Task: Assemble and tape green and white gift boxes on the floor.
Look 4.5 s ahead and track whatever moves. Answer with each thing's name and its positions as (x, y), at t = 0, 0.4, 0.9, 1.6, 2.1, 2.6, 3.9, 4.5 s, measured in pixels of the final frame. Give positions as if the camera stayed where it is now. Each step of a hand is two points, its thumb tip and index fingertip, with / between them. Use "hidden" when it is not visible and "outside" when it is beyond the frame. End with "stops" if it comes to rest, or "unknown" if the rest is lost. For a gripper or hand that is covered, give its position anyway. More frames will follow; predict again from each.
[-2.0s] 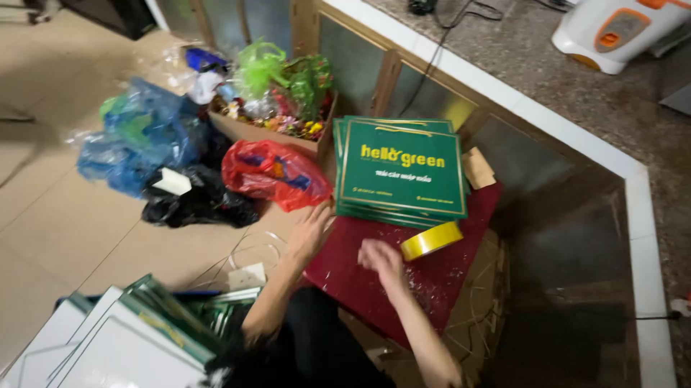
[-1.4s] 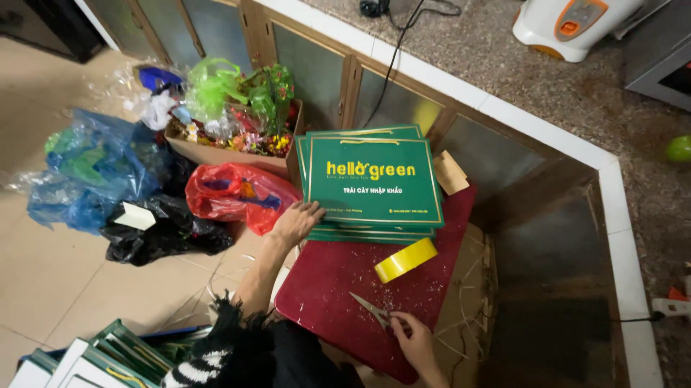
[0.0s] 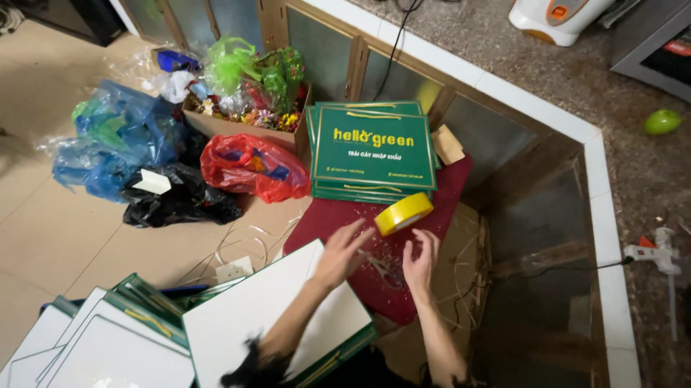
yellow tape roll: (404, 213) (402, 211) (405, 211) (407, 211) (408, 211) (409, 209) (424, 208) (411, 207)
left hand: (365, 254)/(375, 229) (387, 233)/(398, 218) (392, 230)/(398, 225) (393, 228)/(394, 228) (392, 232)/(399, 230) (389, 229)/(393, 226) (263, 281)/(274, 269) (266, 273)/(270, 272)
right hand: (410, 240)/(414, 229) (404, 208)/(409, 191) (414, 203)/(415, 191) (416, 205)/(418, 193) (414, 204)/(417, 192) (413, 203)/(416, 191) (410, 238)/(416, 215) (388, 280)/(389, 268)

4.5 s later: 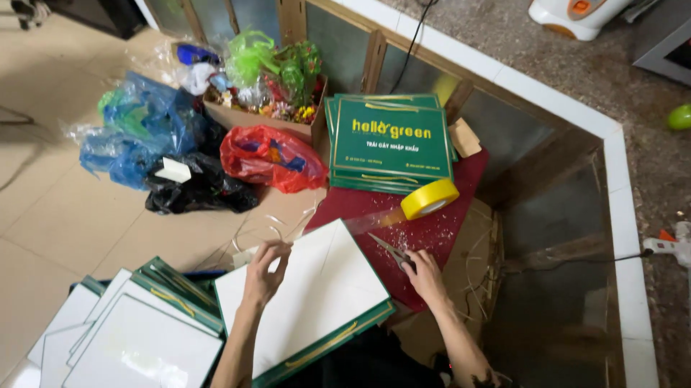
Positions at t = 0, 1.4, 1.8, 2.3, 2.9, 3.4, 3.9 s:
scissors: (397, 255) (389, 253) (385, 250) (379, 246) stops
green and white flat gift box: (304, 300) (304, 300) (304, 300) (304, 300) (304, 300) (304, 300) (288, 278)
left hand: (287, 252)/(292, 251) (255, 245)/(256, 245) (265, 244)/(262, 236) (271, 260)/(262, 248) (257, 291)/(244, 287) (251, 292)/(231, 278) (236, 287)/(223, 293)
right hand: (404, 265)/(405, 254) (384, 270)/(395, 257) (352, 253)/(354, 230) (311, 269)/(308, 264) (329, 255)/(331, 248) (324, 256)/(327, 243) (293, 283)/(282, 260)

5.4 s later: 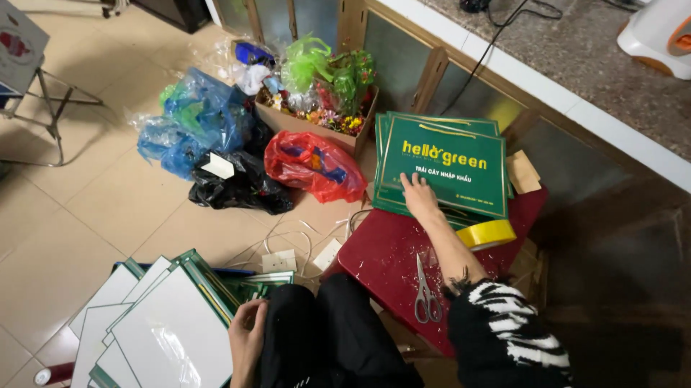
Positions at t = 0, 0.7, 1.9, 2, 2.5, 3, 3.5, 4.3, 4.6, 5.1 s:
scissors: (424, 293) (424, 293) (421, 298) (418, 300) (480, 299) (474, 268) (477, 268) (491, 266) (488, 272) (449, 303)
green and white flat gift box: (443, 166) (299, 300) (326, 315) stops
left hand: (263, 308)/(265, 304) (239, 305)/(227, 304) (415, 235)/(406, 241) (425, 247)/(412, 244) (432, 238)/(438, 215) (437, 243)/(434, 249) (440, 248)/(433, 258) (339, 262)/(334, 265) (342, 266)/(334, 269) (342, 259)/(335, 262)
right hand: (404, 192)/(403, 173) (384, 307)/(379, 300) (420, 313)/(421, 292) (418, 314)/(419, 294) (484, 330)/(485, 305) (469, 279)/(472, 263) (473, 275)/(476, 259) (485, 269)/(494, 258) (481, 276)/(488, 264) (451, 307)/(435, 308)

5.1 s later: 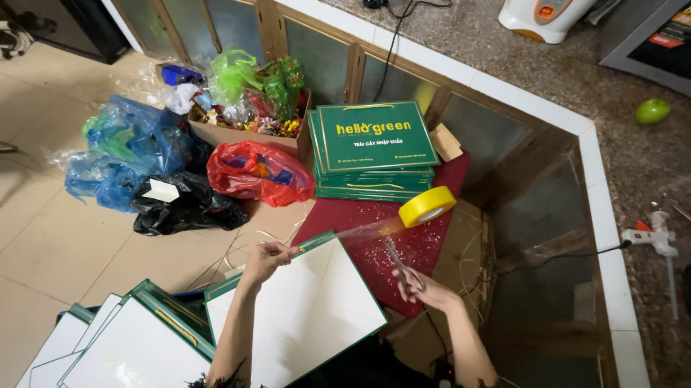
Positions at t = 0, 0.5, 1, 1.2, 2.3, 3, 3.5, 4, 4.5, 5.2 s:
scissors: (402, 267) (388, 263) (391, 260) (389, 257) (371, 257) stops
green and white flat gift box: (297, 309) (297, 309) (297, 309) (297, 309) (297, 309) (297, 309) (289, 293) (246, 272) (140, 367) (133, 348)
left hand: (298, 250)/(292, 255) (297, 250)/(291, 255) (277, 246)/(273, 246) (267, 247)/(263, 235) (249, 315)/(237, 300) (244, 330)/(234, 324) (245, 312)/(238, 316) (204, 311)/(192, 315) (178, 387)/outside (227, 302)/(223, 298)
right hand: (404, 270)/(394, 277) (388, 257)/(381, 268) (381, 272)/(389, 261) (391, 274)/(396, 252) (327, 291)/(326, 287) (324, 292)/(328, 278) (289, 307)/(282, 301) (326, 242)/(325, 228) (329, 249)/(332, 229) (325, 167)/(336, 148)

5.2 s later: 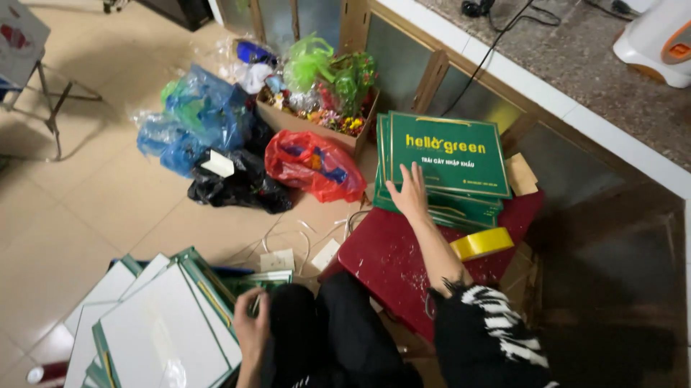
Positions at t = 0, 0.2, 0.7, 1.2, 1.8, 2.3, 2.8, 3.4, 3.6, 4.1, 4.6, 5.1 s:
yellow tape roll: (482, 244) (482, 244) (482, 244) (482, 244) (482, 244) (482, 244) (471, 248) (480, 240) (482, 241) (468, 238) stops
scissors: (431, 303) (431, 303) (431, 303) (431, 294) (432, 287) (432, 297) (463, 308) (469, 278) (469, 276) (462, 316) (433, 282) (436, 281)
green and white flat gift box: (447, 154) (445, 152) (443, 151) (328, 240) (334, 331) (340, 319) stops
left hand: (265, 299)/(262, 293) (274, 296)/(274, 291) (295, 286)/(295, 282) (253, 299)/(227, 274) (281, 312)/(261, 284) (433, 260)/(433, 239) (436, 263)/(428, 263) (400, 261)/(393, 258) (375, 264)/(367, 264) (363, 262)/(357, 261) (356, 267)/(351, 266) (343, 252)/(343, 244)
right hand: (387, 181)/(402, 163) (382, 177)/(404, 164) (410, 183)/(408, 175) (440, 273)/(440, 253) (428, 303)/(445, 284) (436, 309)/(439, 294) (473, 334)/(470, 314) (466, 288)/(467, 277) (466, 285)/(465, 276) (468, 330)/(456, 326) (429, 285)/(421, 284) (445, 291)/(441, 280)

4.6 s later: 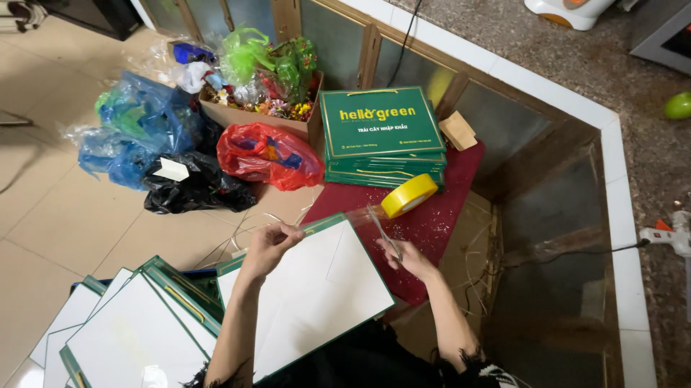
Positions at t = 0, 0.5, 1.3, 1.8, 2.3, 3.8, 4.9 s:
green and white flat gift box: (306, 294) (306, 294) (306, 294) (306, 294) (292, 268) (152, 332) (152, 332)
green and white flat gift box: (380, 121) (380, 121) (380, 121) (380, 121) (380, 121) (380, 121) (365, 104)
left hand: (304, 236)/(300, 236) (284, 221)/(282, 213) (246, 282)/(240, 278) (260, 307)/(243, 297) (247, 286)/(231, 289) (302, 277)/(300, 259) (276, 278)/(272, 265)
right hand: (384, 243)/(378, 245) (399, 246)/(395, 237) (341, 261)/(338, 260) (343, 275)/(343, 269) (277, 301)/(267, 277) (327, 163)/(346, 137) (352, 123)/(350, 114)

